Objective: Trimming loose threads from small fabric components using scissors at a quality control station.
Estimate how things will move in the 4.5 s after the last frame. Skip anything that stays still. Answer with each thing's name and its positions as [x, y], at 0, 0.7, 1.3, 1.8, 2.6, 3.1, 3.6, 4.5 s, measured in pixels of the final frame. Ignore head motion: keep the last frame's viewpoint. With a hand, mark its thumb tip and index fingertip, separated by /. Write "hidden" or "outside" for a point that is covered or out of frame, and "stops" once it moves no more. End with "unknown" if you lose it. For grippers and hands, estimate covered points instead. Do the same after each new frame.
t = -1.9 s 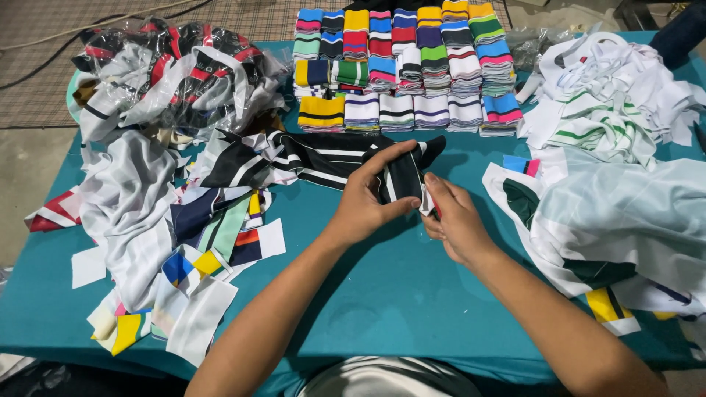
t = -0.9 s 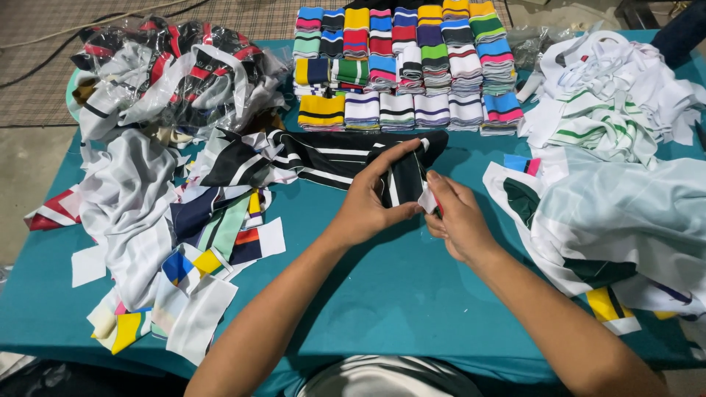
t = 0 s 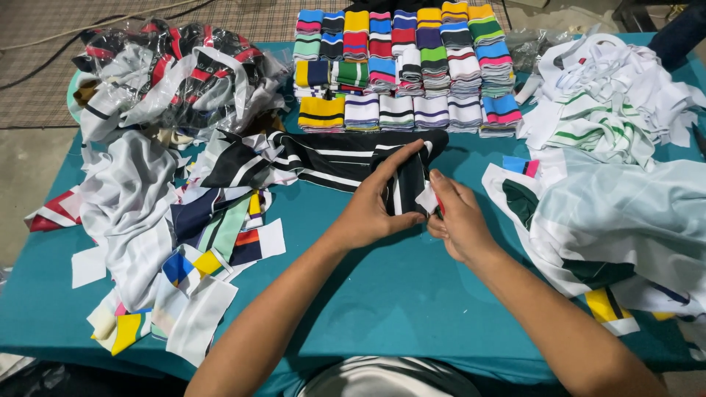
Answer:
black fabric strip with white stripes: [366, 158] [367, 159] [357, 185] [402, 165] [396, 178] [398, 170] [381, 158] [381, 158]
red and white thread snips: [430, 196] [433, 195] [449, 183] [470, 164] [453, 171] [475, 166] [440, 178] [427, 203]
left hand: [424, 219]/[421, 142] [422, 220]/[419, 141] [422, 200]/[435, 158] [400, 177]/[396, 199] [390, 165]/[399, 175] [399, 170]/[398, 200] [393, 178]/[378, 152] [395, 186]/[384, 151]
right hand: [435, 172]/[425, 199] [436, 168]/[431, 204] [425, 189]/[435, 203] [444, 165]/[452, 175] [432, 179]/[435, 184] [443, 168]/[439, 160] [448, 160]/[430, 180] [420, 182]/[408, 199]

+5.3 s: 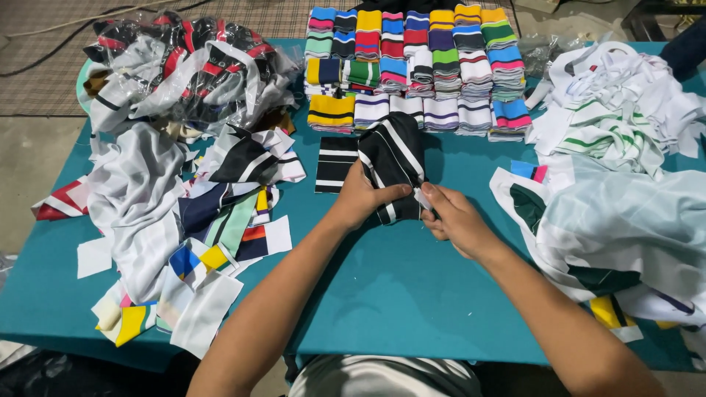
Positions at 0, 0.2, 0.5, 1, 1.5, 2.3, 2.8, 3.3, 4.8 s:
right hand: [426, 186]/[417, 208] [422, 187]/[418, 207] [424, 183]/[422, 209] [419, 198]/[423, 216] [430, 180]/[419, 210] [432, 179]/[419, 209] [432, 186]/[413, 200] stops

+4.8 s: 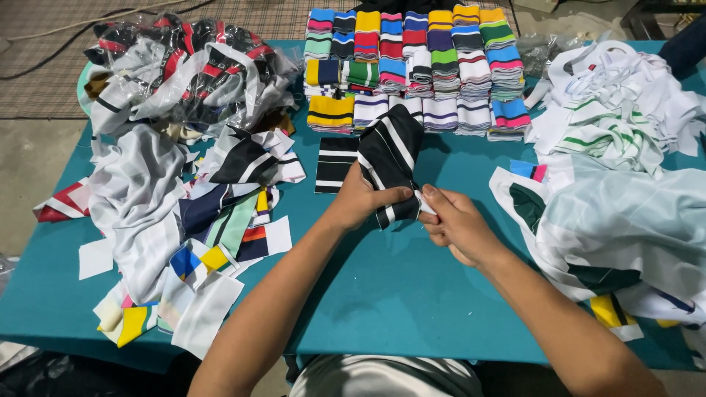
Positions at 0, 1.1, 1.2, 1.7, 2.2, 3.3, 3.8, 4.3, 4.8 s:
black fabric strip with white stripes: [388, 156] [394, 160] [393, 160] [397, 162] [398, 162] [399, 166] [375, 163] [466, 133] [419, 180]
red and white thread snips: [426, 203] [426, 204] [426, 204] [428, 204] [428, 203] [434, 201] [442, 183] [460, 174] [477, 164]
left hand: [406, 195]/[397, 158] [410, 202]/[402, 168] [413, 202]/[406, 166] [411, 205]/[407, 169] [410, 206]/[408, 170] [420, 184]/[411, 175] [369, 159]/[344, 137] [459, 106]/[428, 51] [391, 150]/[411, 121]
right hand: [426, 186]/[423, 210] [427, 184]/[429, 208] [426, 183]/[430, 209] [427, 182]/[433, 207] [428, 181]/[429, 209] [434, 178]/[430, 207] [446, 172]/[435, 195] [465, 168]/[477, 182] [490, 150]/[459, 166]

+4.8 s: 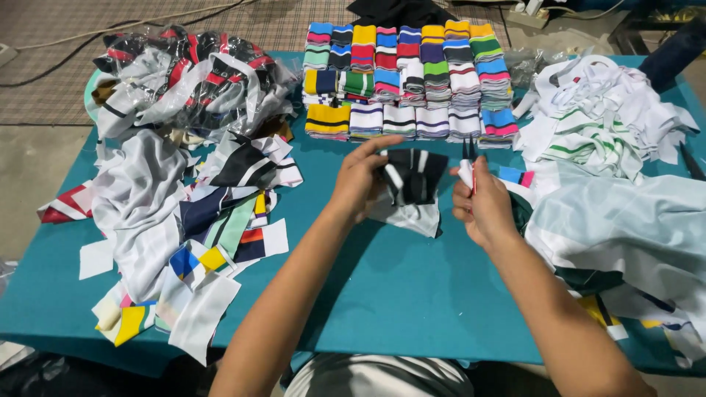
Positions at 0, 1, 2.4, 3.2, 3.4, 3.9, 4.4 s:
black fabric strip with white stripes: [411, 185] [398, 175] [402, 170] [404, 173] [403, 173] [404, 173] [409, 177]
red and white thread snips: [468, 171] [423, 199] [426, 198] [429, 197] stops
left hand: [385, 156]/[404, 129] [405, 177]/[396, 137] [412, 181]/[395, 133] [420, 190]/[407, 138] [420, 191]/[406, 138] stops
right hand: [480, 157]/[451, 172] [430, 182]/[410, 206] [427, 181]/[422, 206] [431, 177]/[429, 202] stops

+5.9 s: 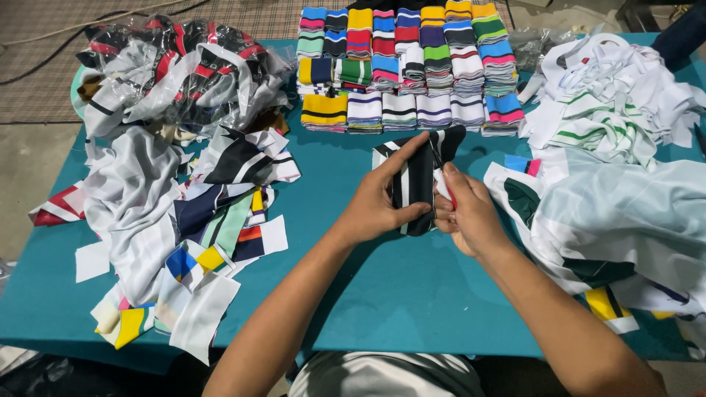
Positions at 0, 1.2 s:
red and white thread snips: [442, 182] [453, 167]
left hand: [430, 205]/[424, 131] [384, 161]/[394, 135]
right hand: [447, 163]/[437, 191] [435, 180]/[459, 183]

